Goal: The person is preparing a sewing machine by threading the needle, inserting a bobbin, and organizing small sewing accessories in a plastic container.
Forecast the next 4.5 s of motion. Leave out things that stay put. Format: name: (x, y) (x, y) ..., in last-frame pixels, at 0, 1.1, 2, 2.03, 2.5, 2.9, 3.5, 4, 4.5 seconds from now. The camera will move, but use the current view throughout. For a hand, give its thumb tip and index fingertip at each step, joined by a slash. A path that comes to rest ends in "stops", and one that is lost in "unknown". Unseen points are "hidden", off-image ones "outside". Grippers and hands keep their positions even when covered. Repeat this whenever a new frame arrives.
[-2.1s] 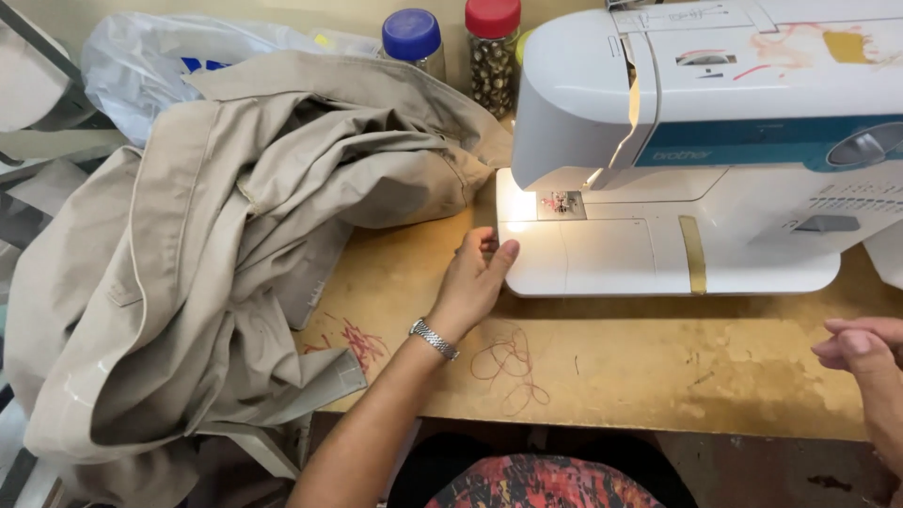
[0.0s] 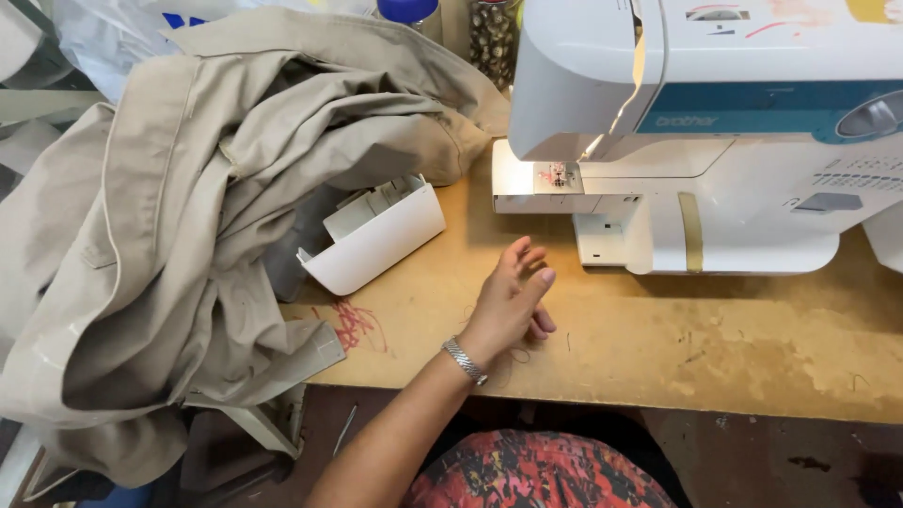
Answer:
blue thread snips: hidden (658, 330) (762, 325) (764, 324) (785, 344) stops
metal bobbin case: hidden hidden hidden hidden hidden (569, 278) (559, 349) (530, 368) (495, 296)
white hinged shuttle cover: (543, 203) (543, 203) (568, 235) (570, 234) (545, 230) stops
left hand: (545, 273)/(522, 241) (561, 365)/(541, 333) (558, 227)/(547, 202) (560, 227)/(548, 203) (547, 209)/(538, 214) (578, 291)/(574, 293) (555, 369)/(568, 338) (532, 381)/(538, 361) (500, 314)/(502, 280)

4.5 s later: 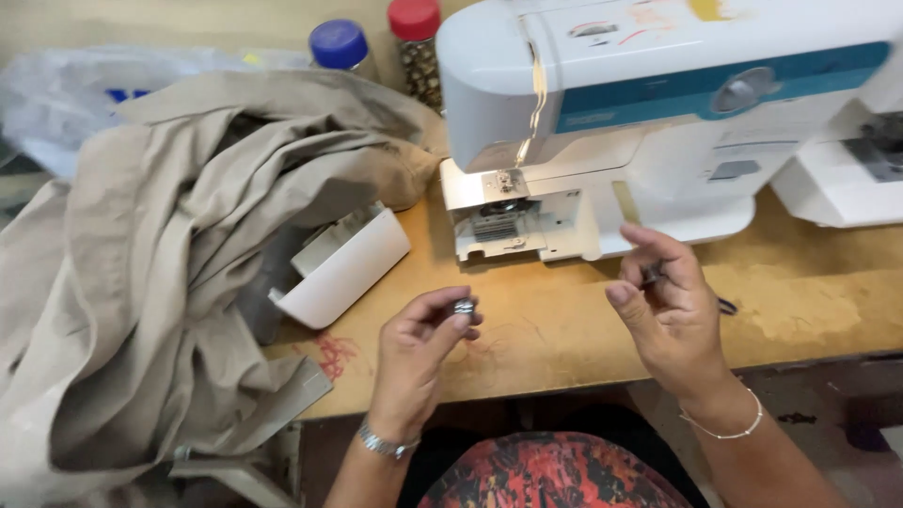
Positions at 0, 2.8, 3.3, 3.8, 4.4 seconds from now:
metal bobbin case: (464, 306) (423, 311) stops
clear plastic compartment box: (275, 61) (275, 61) (287, 60) (270, 48) (525, 358)
left hand: (467, 318)/(464, 287) (264, 68)/(264, 68) (269, 57)/(288, 40) (302, 115)/(274, 10) (530, 387)/(521, 341)

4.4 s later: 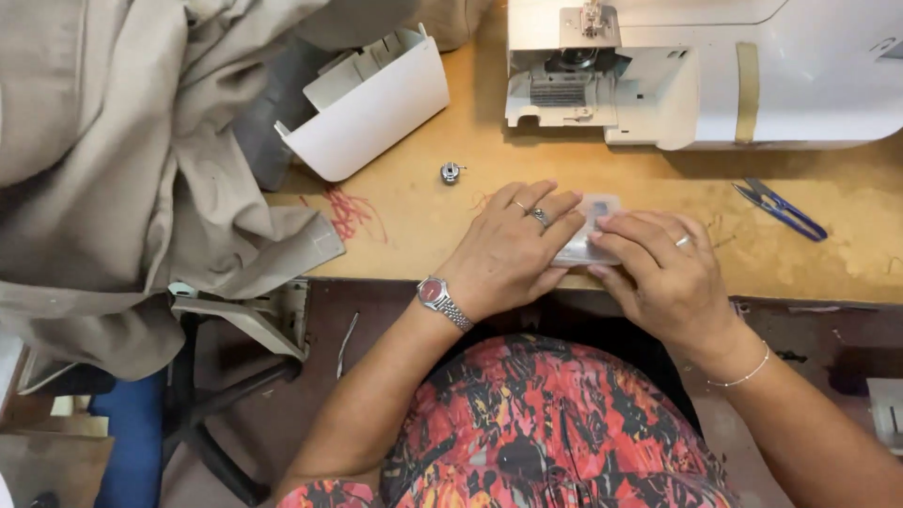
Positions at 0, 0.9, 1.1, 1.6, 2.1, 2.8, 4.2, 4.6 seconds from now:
clear plastic compartment box: (586, 230) (558, 229) (568, 226) (572, 228) (555, 225) (563, 222) stops
left hand: (576, 266)/(581, 212) (546, 274)/(535, 175) (549, 272)/(533, 187) (557, 258)/(530, 184) (562, 257)/(526, 185) (554, 261)/(517, 172) (555, 253)/(522, 182) (551, 255)/(531, 222)
right hand: (593, 257)/(596, 238) (576, 226)/(576, 207) (609, 169)/(612, 154) (673, 218)/(675, 217) (550, 263)/(571, 207) (588, 257)/(616, 213) (663, 242)/(668, 225) (663, 236)/(677, 205)

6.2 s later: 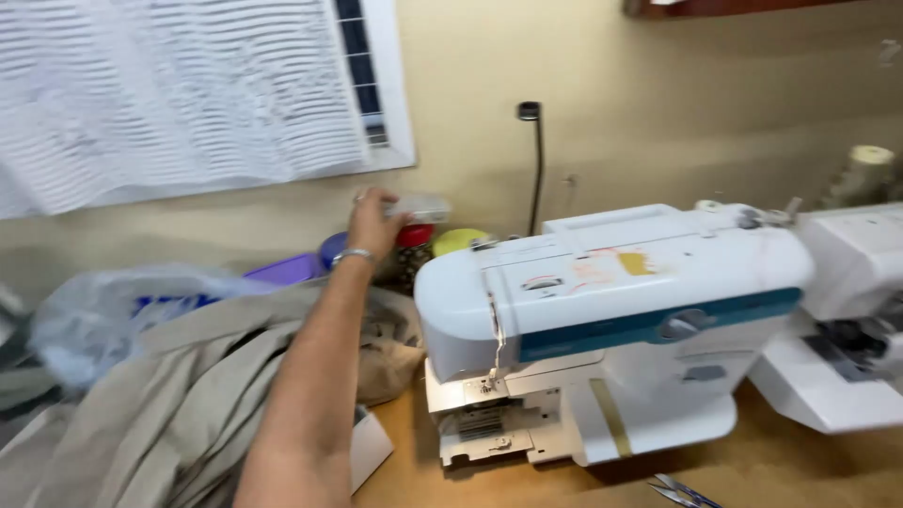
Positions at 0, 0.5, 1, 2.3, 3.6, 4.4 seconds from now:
left hand: (406, 214)/(394, 199) (386, 186)/(387, 189) (507, 380)/(499, 375) (485, 235)/(489, 231) outside outside

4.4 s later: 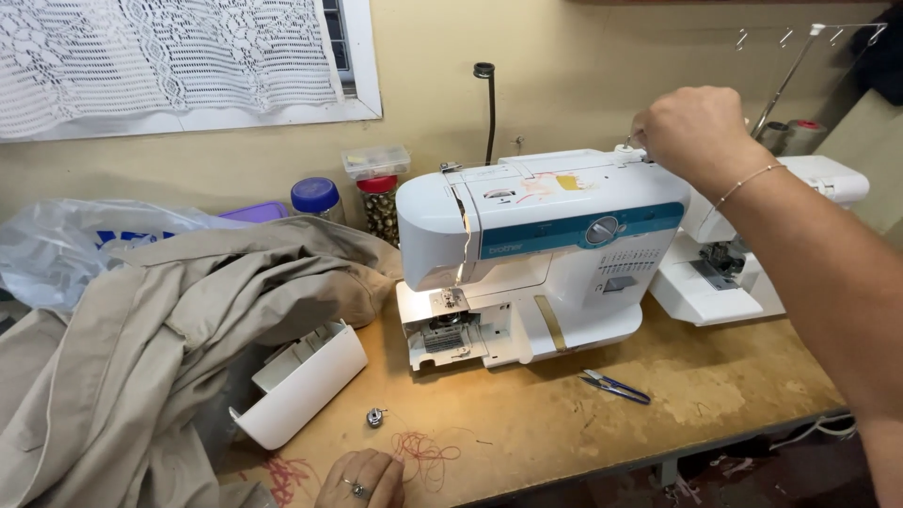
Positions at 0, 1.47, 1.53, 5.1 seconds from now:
right hand: (678, 144)/(660, 158) (682, 142)/(678, 157) (685, 143)/(690, 163) (627, 160)/(626, 163)

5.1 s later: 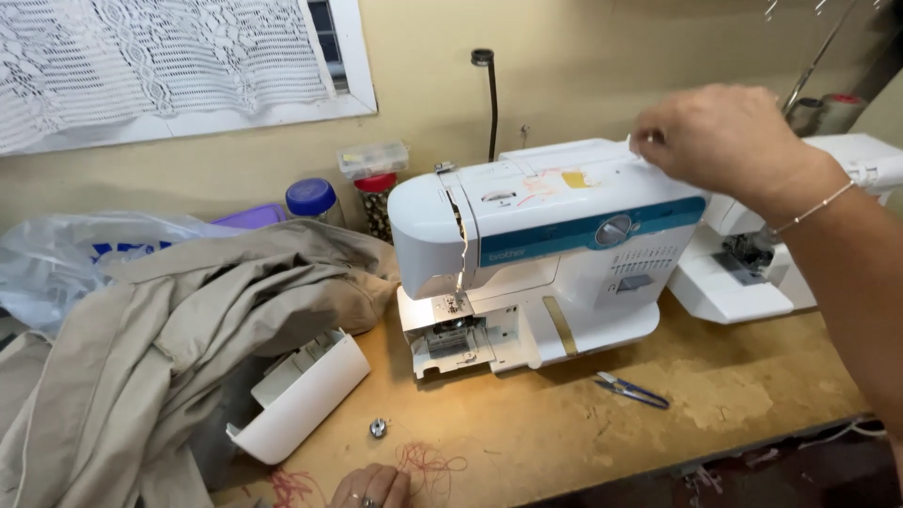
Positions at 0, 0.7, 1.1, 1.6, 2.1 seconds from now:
left hand: (407, 483)/(405, 470) (387, 478)/(384, 480) (384, 477)/(382, 493) (401, 496)/(399, 503) (404, 487)/(401, 500)

